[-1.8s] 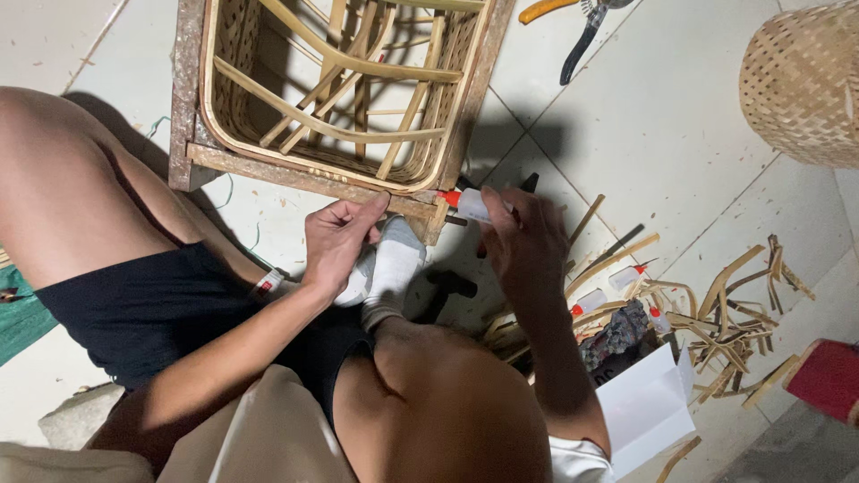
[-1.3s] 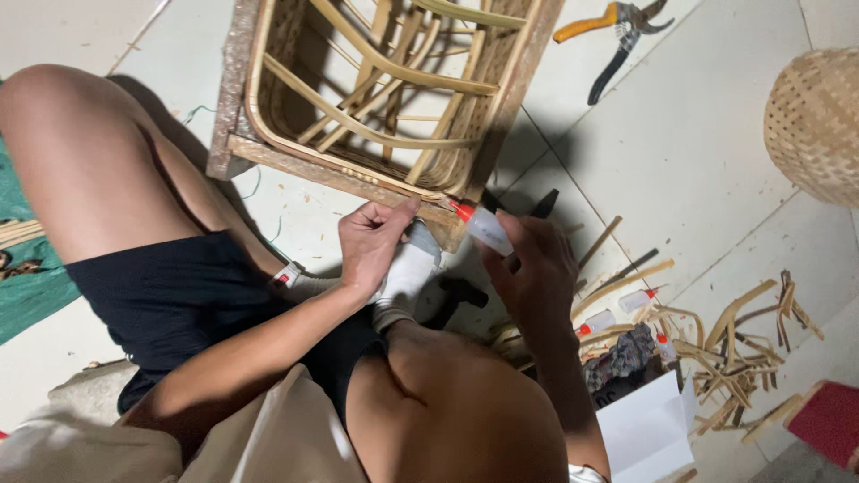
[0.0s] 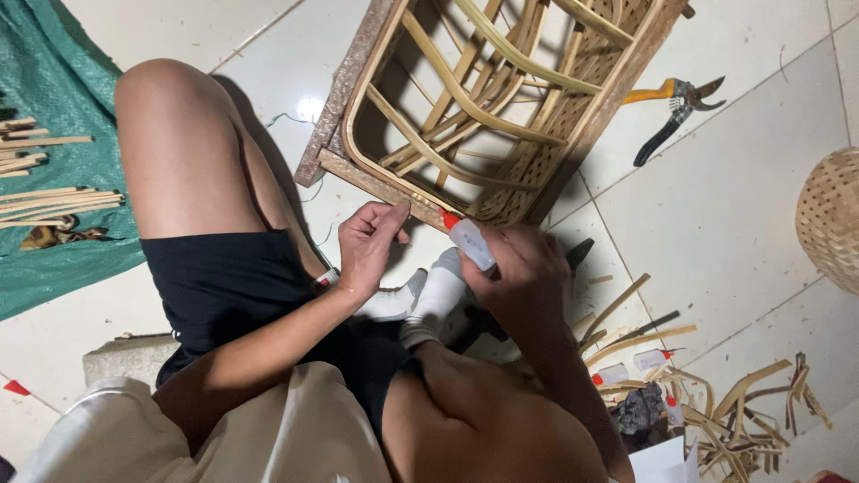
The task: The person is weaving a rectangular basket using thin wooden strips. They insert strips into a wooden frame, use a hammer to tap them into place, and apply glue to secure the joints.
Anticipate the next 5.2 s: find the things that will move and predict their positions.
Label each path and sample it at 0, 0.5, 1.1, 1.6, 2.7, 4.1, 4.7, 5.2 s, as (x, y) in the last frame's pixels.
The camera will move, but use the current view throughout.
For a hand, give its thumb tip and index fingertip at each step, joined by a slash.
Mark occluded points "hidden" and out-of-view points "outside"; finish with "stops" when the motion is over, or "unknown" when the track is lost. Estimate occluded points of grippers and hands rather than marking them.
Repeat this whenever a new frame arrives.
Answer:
wooden frame with rectangular woven basket: (483, 94) (499, 66) (472, 26) (463, 13) (450, 94) (459, 108) (466, 117) (466, 124)
glue bottle with red cap: (468, 240) (454, 196) outside outside (662, 208) (633, 240) stops
dark metal hammer: (475, 326) (475, 326) (475, 326) (475, 326) (475, 326) (475, 326) (550, 103) (459, 7)
left hand: (401, 208)/(404, 220) (364, 186)/(353, 180) (339, 97)/(301, 107) outside outside outside outside outside
right hand: (470, 258)/(480, 230) (451, 215)/(465, 183) outside outside (634, 208)/(644, 202) (535, 339)/(526, 342) (548, 139)/(553, 116) (461, 25)/(459, 17)

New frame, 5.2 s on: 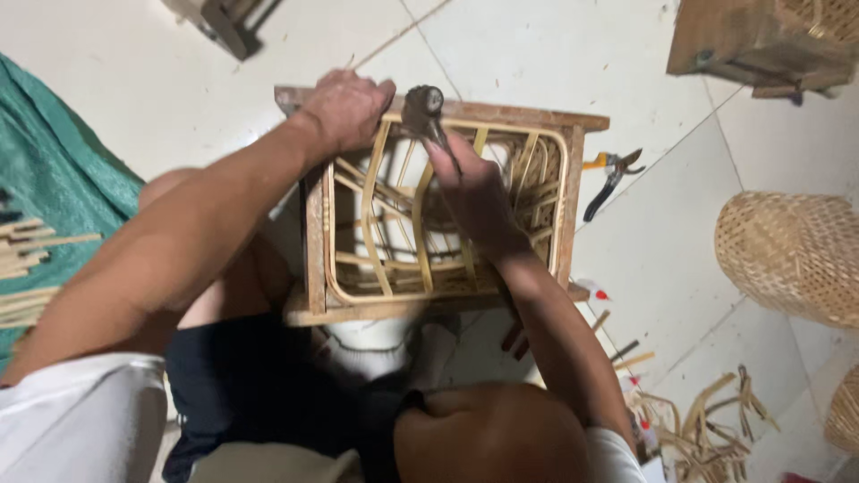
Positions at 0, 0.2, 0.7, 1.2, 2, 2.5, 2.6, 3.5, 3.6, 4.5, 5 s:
wooden frame with rectangular woven basket: (444, 208) (444, 201) (439, 200) (441, 204) (421, 188) (423, 189) (424, 193) (434, 200) (436, 201) (426, 199) (440, 193)
dark metal hammer: (434, 131) (431, 124) (514, 121) (646, 156) (516, 378) (474, 356) stops
left hand: (370, 114)/(372, 102) (389, 113)/(372, 103) (379, 109)/(370, 92) (387, 110)/(374, 88) (420, 88)/(414, 84) (426, 103)/(417, 84) (432, 113)/(407, 90) (426, 103)/(423, 96) (426, 106)/(426, 93) (345, 126)/(338, 63) (363, 117)/(338, 100)
right hand: (438, 149)/(436, 142) (438, 152)/(429, 135) (522, 129)/(506, 124) (632, 178)/(612, 167) (530, 376)/(531, 379) (532, 343)/(549, 343) (534, 321)/(556, 319) (484, 120)/(493, 104) (489, 114)/(492, 98) (524, 303)/(519, 302) (525, 273)/(505, 263)

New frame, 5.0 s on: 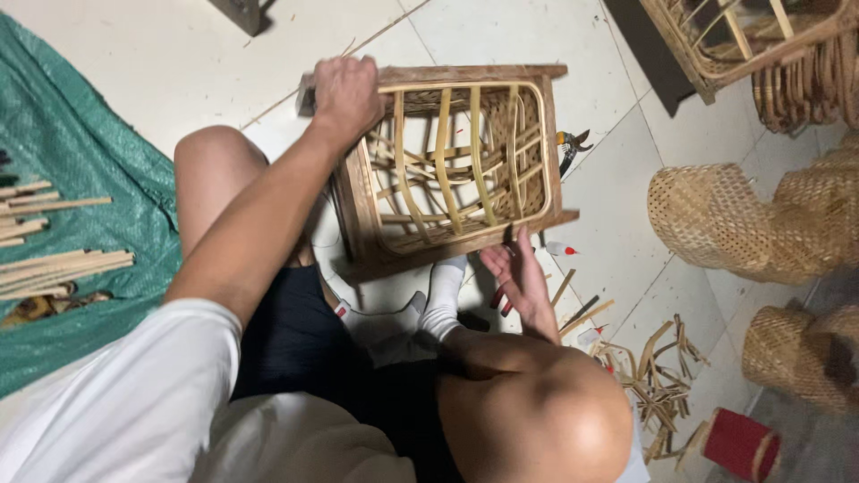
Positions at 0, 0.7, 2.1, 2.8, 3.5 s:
wooden frame with rectangular woven basket: (450, 168) (456, 147) (462, 157) stops
left hand: (384, 100)/(361, 85) (372, 138)/(358, 121) (386, 131)/(362, 108) (379, 123)/(368, 114) (377, 134)/(367, 117)
right hand: (526, 232)/(501, 233) (451, 78)/(443, 124) (455, 68)/(408, 113) (425, 73)/(407, 108) (535, 234)/(507, 237)

